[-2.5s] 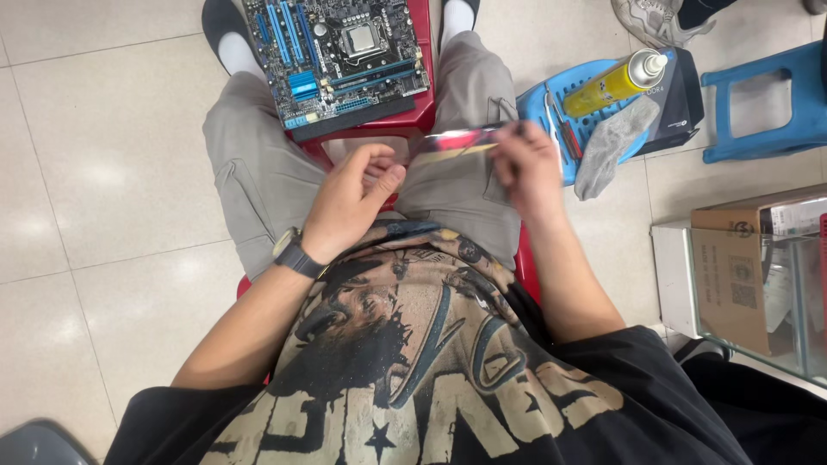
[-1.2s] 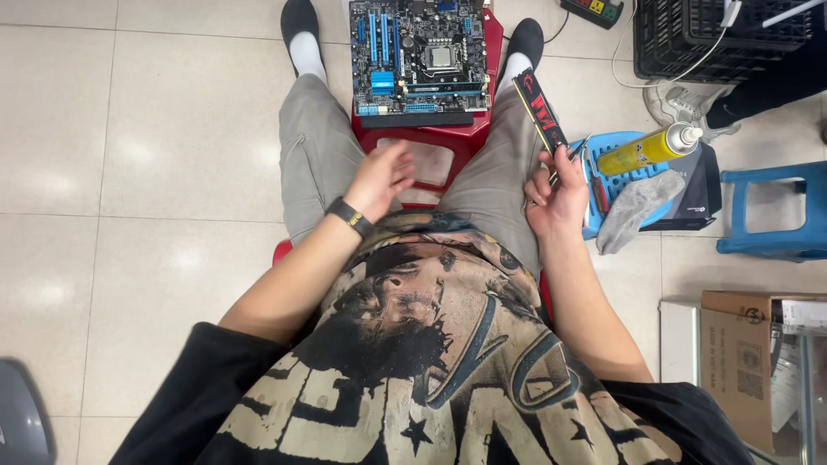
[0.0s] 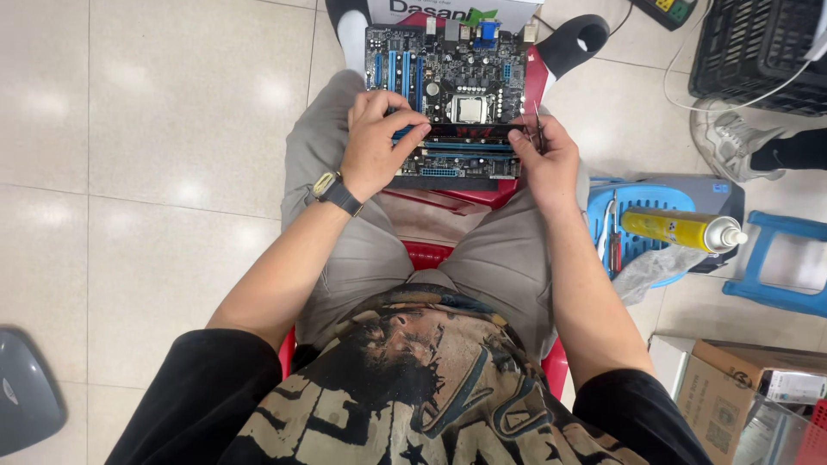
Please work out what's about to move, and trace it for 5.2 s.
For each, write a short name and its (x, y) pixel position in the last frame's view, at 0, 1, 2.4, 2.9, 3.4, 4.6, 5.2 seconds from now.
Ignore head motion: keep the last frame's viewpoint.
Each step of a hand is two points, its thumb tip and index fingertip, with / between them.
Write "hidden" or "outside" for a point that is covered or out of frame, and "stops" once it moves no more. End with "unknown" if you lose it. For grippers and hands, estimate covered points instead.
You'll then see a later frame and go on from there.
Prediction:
black and red RAM stick: (473, 132) (468, 140) (466, 163) (489, 148) (468, 149) stops
metal tweezers: (538, 129) (534, 142) hidden (514, 156) (483, 151) (483, 154) (477, 154)
left hand: (428, 131)/(427, 134) (429, 140)/(428, 138) (428, 125)/(437, 122) (492, 187)/(504, 201) (403, 196)/(410, 193) stops
right hand: (514, 142)/(520, 130) (513, 149)/(516, 139) (515, 216)/(514, 188) (494, 155)/(499, 146) (489, 157)/(474, 146) stops

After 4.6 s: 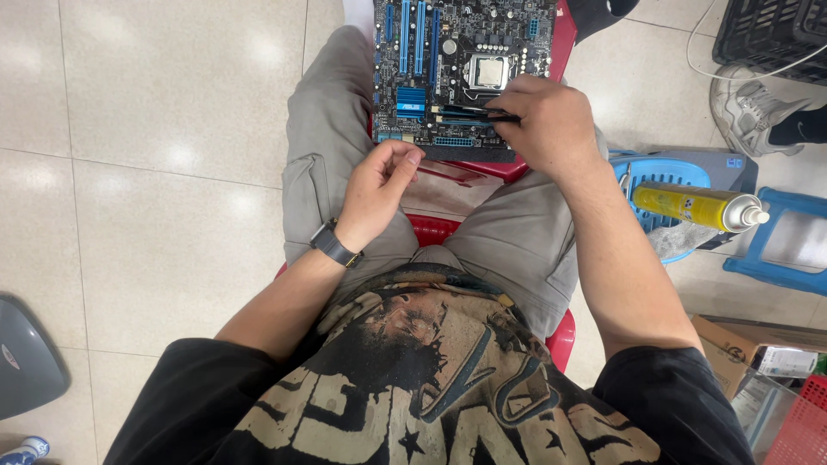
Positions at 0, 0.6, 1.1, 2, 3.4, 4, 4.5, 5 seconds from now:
black and red RAM stick: (481, 111) (482, 111) (483, 105) (483, 104) (486, 108) (487, 145) stops
blue and black motherboard with foam pad: (463, 67) (463, 67) (463, 67) (460, 64) (460, 62) (459, 61) (452, 80) (445, 127)
metal tweezers: (501, 118) (495, 118) (496, 110) (512, 90) (563, 95) (556, 153) (559, 172) (565, 216)
left hand: (418, 162)/(424, 164) (418, 160)/(422, 158) (447, 106)/(381, 61) (444, 106)/(383, 60) (445, 109)/(390, 66) (403, 124)/(366, 98) (387, 152)/(369, 132) (377, 186)/(387, 179)
right hand: (504, 126)/(493, 112) (505, 127)/(492, 111) (501, 122)/(494, 109) (496, 117)/(500, 105) (537, 106)/(545, 111) (546, 160)/(545, 140) (550, 173)/(536, 186) (550, 222)/(545, 238)

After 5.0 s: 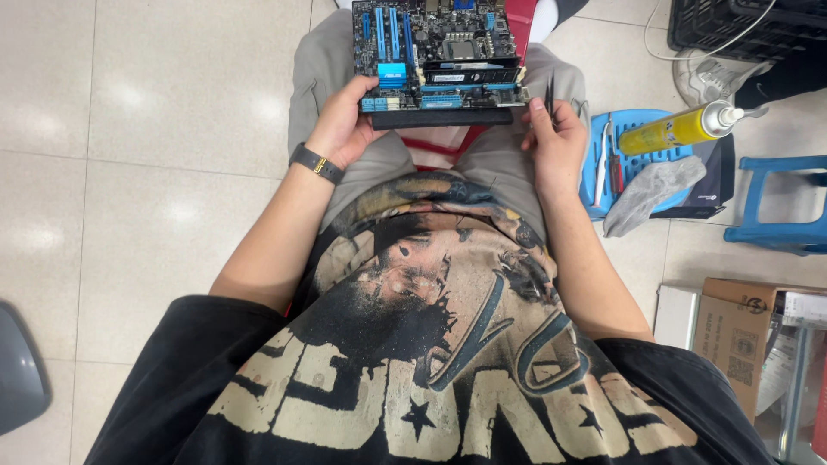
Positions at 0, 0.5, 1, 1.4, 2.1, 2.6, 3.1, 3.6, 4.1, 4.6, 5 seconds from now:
blue and black motherboard with foam pad: (437, 46) (436, 79) (437, 81) (439, 84) (440, 86) (438, 89) (440, 86) (440, 87) (441, 87) (441, 89) (442, 95)
metal tweezers: (550, 98) (546, 137) (487, 155) (491, 151) (485, 152) (487, 152) (481, 149) stops
left hand: (379, 86)/(387, 86) (386, 110)/(403, 115) (382, 114)/(403, 123) (380, 113)/(407, 128) (386, 117)/(410, 136) (377, 108)/(415, 135) (386, 115)/(412, 136) (388, 118)/(409, 138) (390, 119)/(403, 132) (400, 134)/(410, 139) (408, 142)/(415, 156)
right hand: (538, 107)/(536, 128) (545, 145)/(538, 137) (490, 168)/(495, 156) (487, 158)/(489, 147) (480, 159)/(483, 150) (485, 161)/(486, 152) (478, 157)/(479, 149) (485, 160)/(487, 152) stops

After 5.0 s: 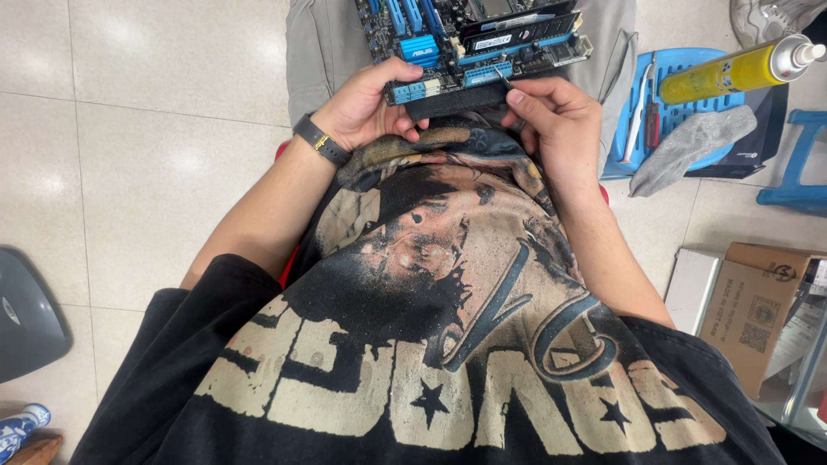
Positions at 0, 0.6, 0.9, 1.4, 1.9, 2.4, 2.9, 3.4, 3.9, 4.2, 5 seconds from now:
blue and black motherboard with foam pad: (468, 18) (465, 12) (464, 10) (464, 8) (461, 10) outside outside outside outside outside outside
metal tweezers: (509, 85) (513, 88) (520, 86) (514, 88) (507, 92) (510, 106) (512, 100) (541, 80) (574, 59) (592, 65) outside
left hand: (423, 80)/(431, 98) (417, 74)/(429, 88) (416, 73)/(427, 93) (416, 74)/(427, 90) (414, 75)/(426, 93) (426, 21)/(429, 27) outside (589, 65)/(571, 70) (543, 41)/outside (466, 64)/outside outside
right hand: (512, 99)/(514, 97) (517, 105)/(520, 97) (522, 100)/(525, 94) (517, 105)/(520, 95) (514, 108)/(516, 99) (509, 117)/(512, 105) (506, 112)/(509, 98) (573, 88)/(570, 100) (572, 75)/(576, 68) (600, 57)/(596, 56) outside

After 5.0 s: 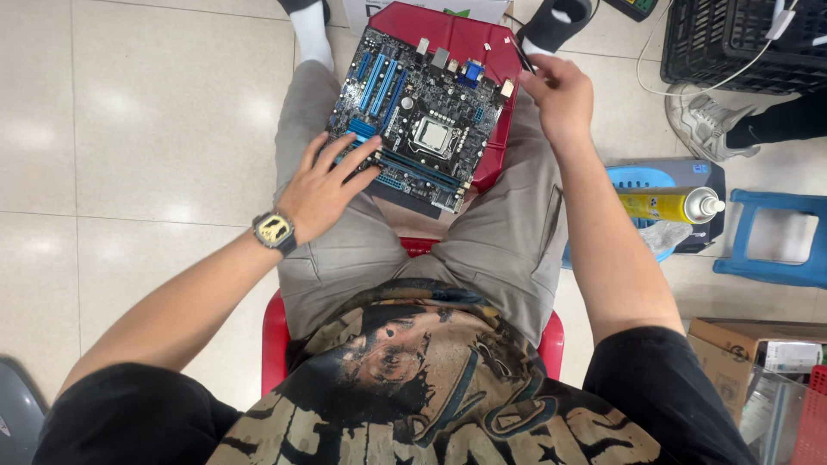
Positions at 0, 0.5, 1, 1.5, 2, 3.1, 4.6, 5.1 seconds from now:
metal tweezers: (525, 59) (478, 65) stops
left hand: (347, 187)/(379, 176) (328, 208)/(287, 173) (314, 155)/(289, 138) (328, 115)/(281, 123) (322, 117)/(289, 139) (326, 121)/(290, 137) (308, 27)/(293, 39) outside
right hand: (521, 78)/(529, 62) (495, 45)/(502, 38) (550, 134)/(558, 143) (520, 137)/(554, 141) (526, 139)/(558, 143) (540, 75)/(549, 78) unknown

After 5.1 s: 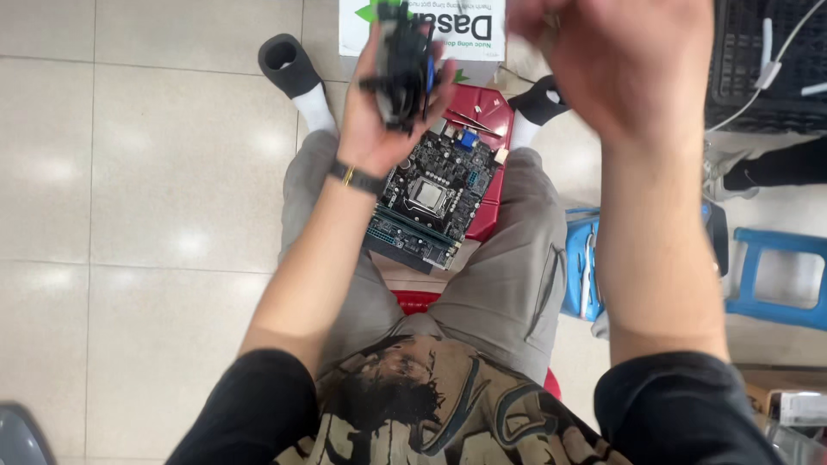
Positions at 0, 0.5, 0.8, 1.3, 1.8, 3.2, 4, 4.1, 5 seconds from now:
blue and black motherboard with foam pad: (420, 183) (420, 183) (420, 183) (420, 183) (420, 183) (414, 182) (414, 166) stops
metal tweezers: (476, 125) (476, 125) (476, 125) (476, 125) (476, 125) hidden (497, 170) (505, 162) (434, 120)
round CPU cooler fan: (406, 70) (416, 182) (428, 205) (378, 252) (390, 228) (371, 283) (321, 173) (314, 170) (293, 204)
left hand: (382, 45)/(428, 39) (404, 167)/(390, 152) (416, 201)/(402, 167) (349, 245)/(380, 211) (338, 192)/(418, 189) (353, 255)/(385, 270) (312, 139)/(336, 159) (298, 136)/(336, 162) (268, 188)/(320, 187)
right hand: (566, 5)/outside (492, 274)/(497, 240) (464, 236)/(474, 185) (387, 345)/(387, 313) (476, 242)/(486, 210) (470, 132)/(466, 113) (503, 194)/(503, 181) (522, 181)/(516, 169) (451, 124)/(444, 112)

